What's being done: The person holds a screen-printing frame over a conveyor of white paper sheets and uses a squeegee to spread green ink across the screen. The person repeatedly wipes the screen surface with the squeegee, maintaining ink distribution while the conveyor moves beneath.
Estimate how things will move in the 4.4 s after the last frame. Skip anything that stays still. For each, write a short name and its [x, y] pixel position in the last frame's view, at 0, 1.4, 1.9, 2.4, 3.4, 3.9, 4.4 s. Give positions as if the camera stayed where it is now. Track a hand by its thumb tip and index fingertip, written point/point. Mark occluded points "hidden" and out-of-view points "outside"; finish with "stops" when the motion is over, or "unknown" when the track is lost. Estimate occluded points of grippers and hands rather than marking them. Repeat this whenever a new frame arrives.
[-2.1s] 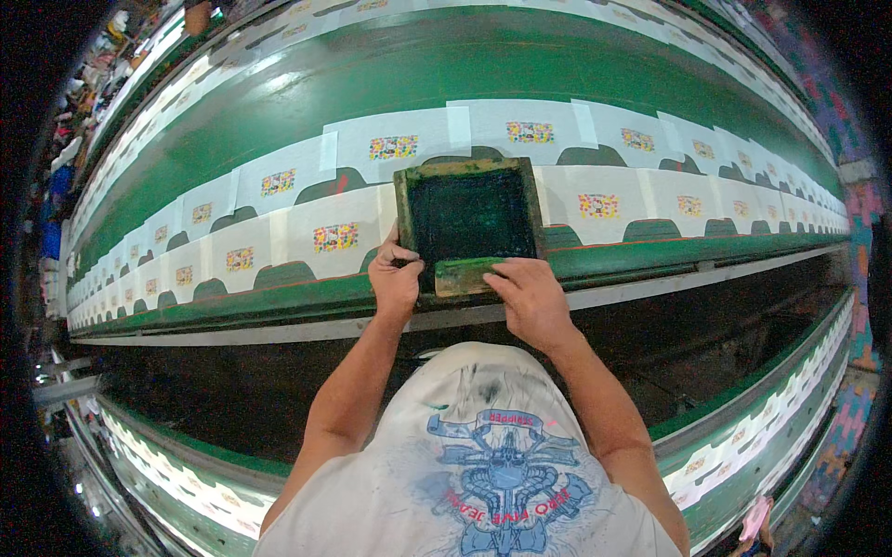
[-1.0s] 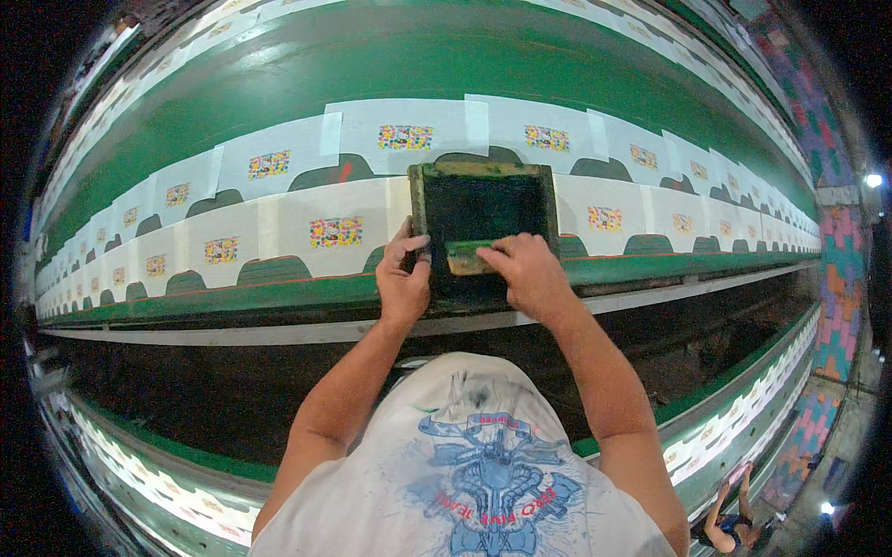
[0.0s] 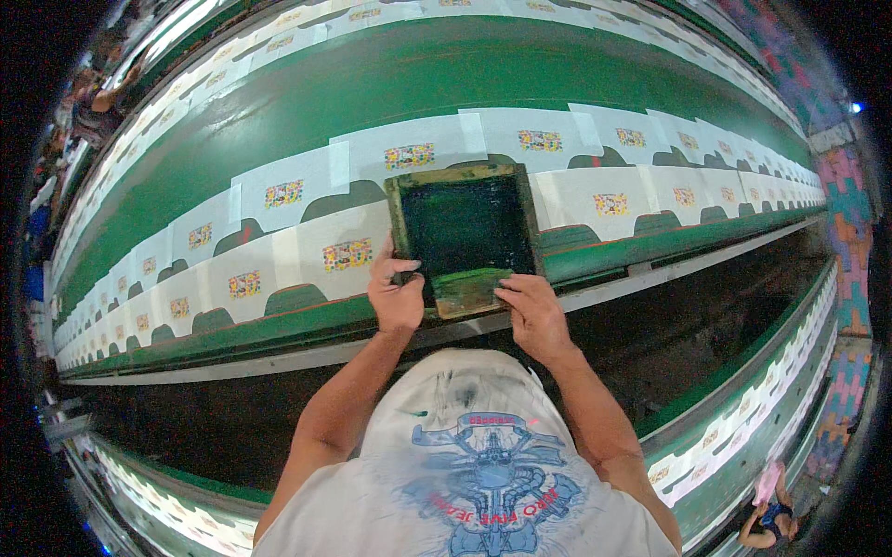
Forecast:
wooden screen-printing frame: [464, 234] [483, 233] [495, 236] [498, 235] [596, 212] [605, 215] [604, 216]
ink-stained wooden squeegee: [471, 292] [491, 280] [489, 215] [505, 289] [604, 261] stops
left hand: [417, 277]/[415, 266] [435, 273]/[432, 267] [441, 266]/[440, 249] [451, 268]/[447, 246] [553, 244]/[556, 227] [556, 247]/[555, 240] [550, 248]/[548, 246]
right hand: [512, 307]/[500, 292] [525, 282]/[504, 270] [521, 222]/[493, 207] [531, 308]/[507, 284] [653, 257]/[649, 245] [660, 262]/[656, 249] [661, 265]/[660, 250]

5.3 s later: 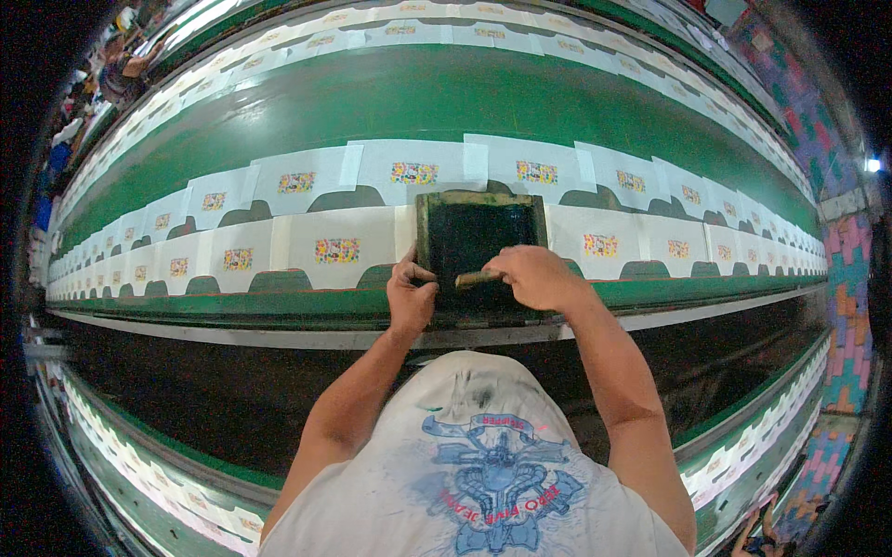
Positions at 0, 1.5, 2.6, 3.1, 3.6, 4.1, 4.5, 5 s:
wooden screen-printing frame: [482, 256] [555, 249] [597, 252] [594, 255] [596, 259] [600, 262] [600, 256] [663, 254]
ink-stained wooden squeegee: [485, 277] [559, 301] [611, 296] [602, 267] [602, 256] [602, 304] [597, 306] [661, 297]
left hand: [432, 285]/[429, 279] [503, 278]/[510, 266] [533, 275]/[531, 267] [544, 270]/[546, 250] [550, 276]/[555, 267] [558, 282]/[559, 259] [553, 284]/[559, 266] [627, 273]/[636, 262]
right hand: [512, 278]/[492, 271] [586, 319]/[582, 302] [631, 305]/[626, 294] [625, 267]/[611, 263] [625, 266]/[608, 252] [618, 325]/[608, 302] [640, 308]/[643, 292] [697, 300]/[693, 290]

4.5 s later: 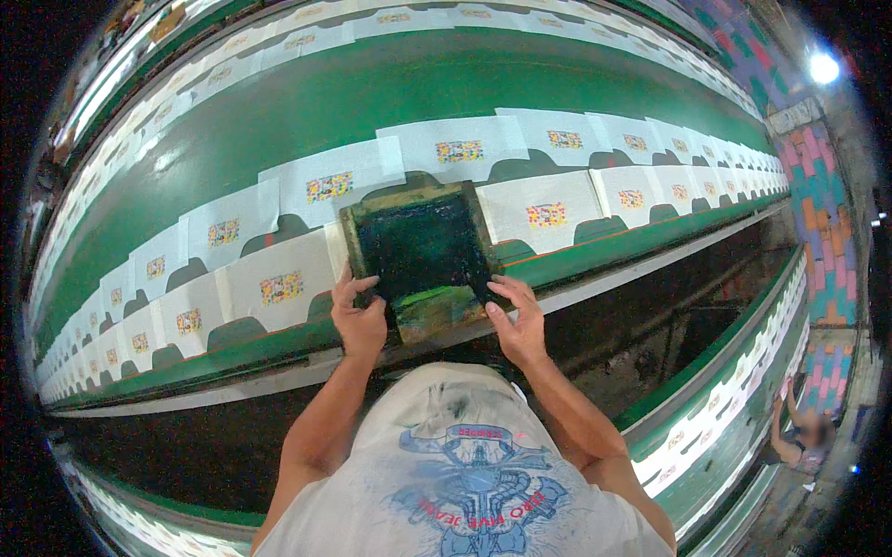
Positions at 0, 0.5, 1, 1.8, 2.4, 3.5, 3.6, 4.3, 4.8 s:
wooden screen-printing frame: [421, 256] [522, 226] [545, 225] [552, 230] [531, 224] [545, 233] [545, 232] [557, 221] [624, 205]
ink-stained wooden squeegee: [438, 312] [534, 277] [545, 270] [552, 267] [555, 262] [557, 261] [557, 264] [571, 267] [637, 243]
left hand: [377, 300]/[376, 281] [477, 261]/[481, 246] [492, 258]/[491, 250] [499, 245]/[497, 234] [484, 252]/[475, 236] [498, 260]/[495, 239] [499, 261]/[496, 239] [516, 259]/[520, 241] [587, 234]/[591, 219]
right hand: [488, 306]/[489, 285] [588, 269]/[583, 257] [610, 271]/[603, 256] [593, 309]/[594, 289] [576, 261]/[561, 255] [579, 266]/[557, 253] [580, 272]/[559, 257] [603, 275]/[593, 262] [658, 250]/[656, 239]

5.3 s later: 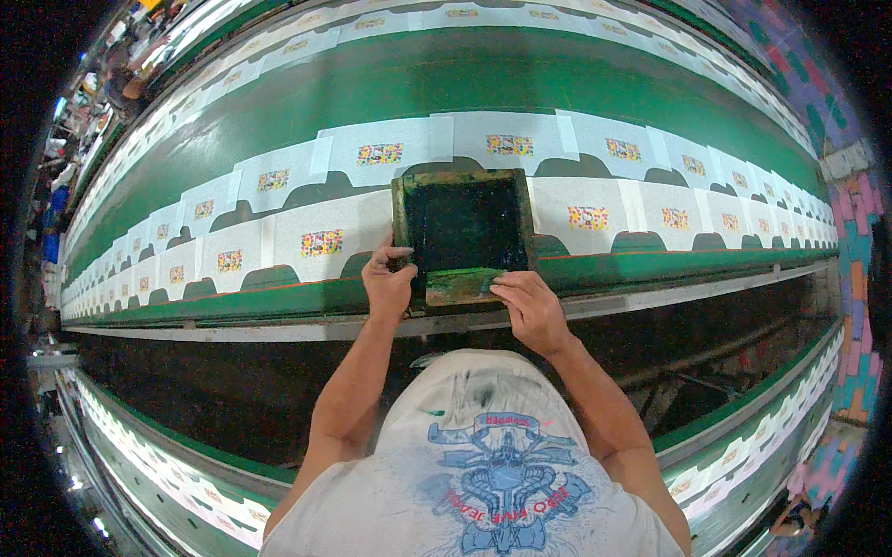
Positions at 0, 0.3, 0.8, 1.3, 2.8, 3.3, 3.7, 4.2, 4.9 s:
wooden screen-printing frame: [464, 235] [462, 236] [461, 234] [469, 239] [462, 242] [465, 242] [459, 236] [549, 229] [582, 228]
ink-stained wooden squeegee: [464, 287] [463, 287] [460, 283] [465, 259] [448, 205] [459, 271] [460, 288] [557, 278] [593, 274]
left hand: [412, 268]/[408, 254] [411, 271]/[408, 258] [414, 270]/[408, 264] [418, 272]/[416, 263] [407, 270]/[407, 261] [413, 273]/[411, 262] [412, 271]/[412, 250] [496, 260]/[498, 244] [524, 257]/[521, 246]
right hand: [507, 299]/[495, 289] [508, 301]/[495, 289] [506, 301]/[489, 281] [493, 261]/[476, 254] [477, 214]/[453, 202] [482, 283]/[461, 263] [486, 306]/[468, 286] [592, 292]/[583, 277] [621, 283]/[618, 274]

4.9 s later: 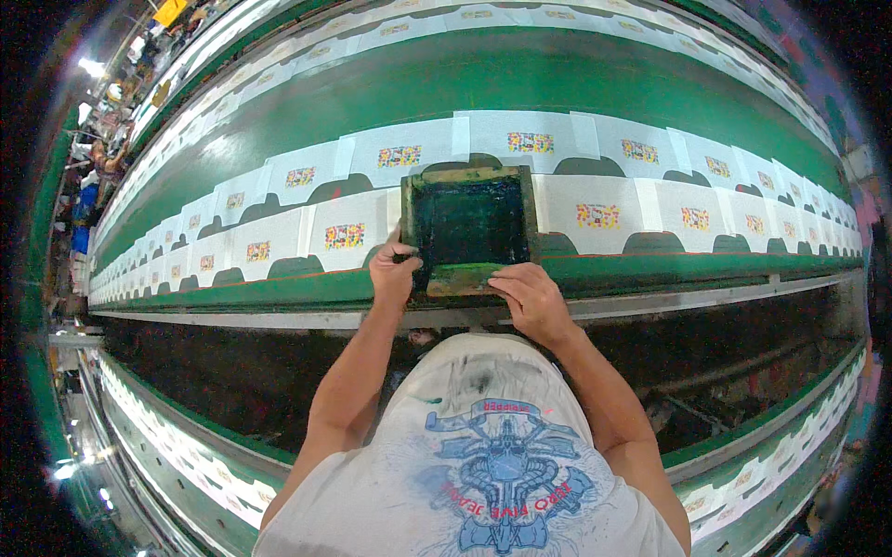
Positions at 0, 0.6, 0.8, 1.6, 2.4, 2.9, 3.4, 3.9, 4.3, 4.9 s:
wooden screen-printing frame: [468, 231] [472, 229] [473, 231] [483, 238] [476, 234] [548, 226] [598, 228] [598, 226] [585, 226] [599, 231]
ink-stained wooden squeegee: [464, 280] [466, 275] [466, 276] [471, 198] [468, 281] [550, 278] [603, 275] [602, 269] [597, 270] [596, 184]
left hand: [419, 262]/[413, 252] [421, 260]/[414, 250] [421, 261]/[413, 252] [436, 267]/[433, 262] [432, 266]/[431, 260] [496, 257]/[495, 254] [542, 253]/[540, 249] [538, 255]/[534, 247] [538, 255]/[533, 246] [545, 245]/[546, 233]
right hand: [505, 291]/[494, 281] [512, 287]/[497, 276] [508, 291]/[491, 276] [497, 203]/[478, 192] [493, 296]/[476, 276] [589, 297]/[578, 278] [636, 289]/[631, 277] [636, 281]/[631, 270] [624, 283]/[611, 268] [621, 197]/[602, 183]

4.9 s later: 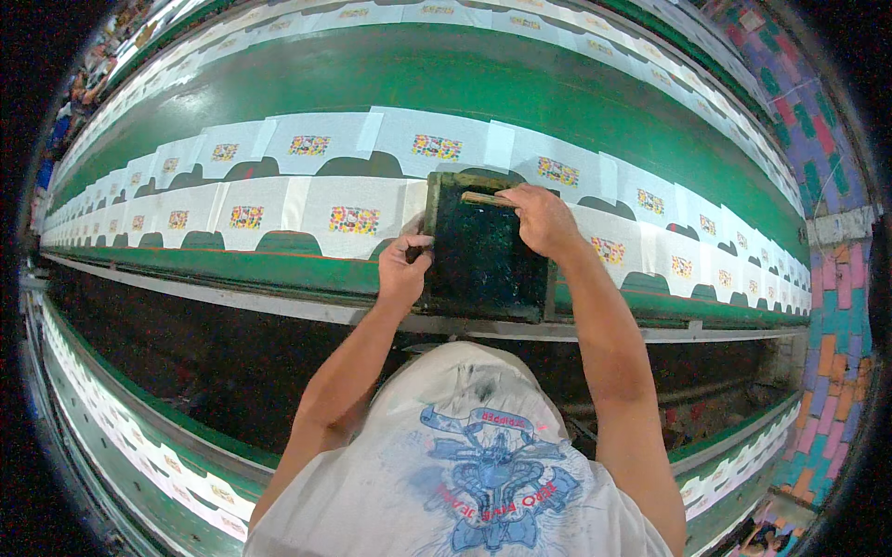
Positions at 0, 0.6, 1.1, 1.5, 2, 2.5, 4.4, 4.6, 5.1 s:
wooden screen-printing frame: [489, 248] [488, 251] [486, 253] [491, 249] [588, 259] [602, 265] [599, 269] [599, 264] [606, 262]
ink-stained wooden squeegee: [493, 199] [478, 294] [486, 305] [490, 306] [582, 308] [603, 307] [605, 238] [604, 254] [605, 302]
left hand: [429, 255]/[431, 242] [430, 261]/[431, 247] [431, 269]/[431, 240] [438, 268]/[441, 253] [537, 274]/[540, 264] [546, 276]/[546, 270] [550, 282]/[552, 253] [550, 275]/[554, 249] [553, 282]/[562, 256]
right hand: [519, 216]/[500, 199] [507, 315]/[487, 291] [612, 320]/[574, 311] [635, 333]/[601, 321] [639, 314]/[634, 299] [621, 329]/[627, 313] [629, 247]/[613, 232] [628, 268]/[612, 250] [624, 319]/[616, 300]

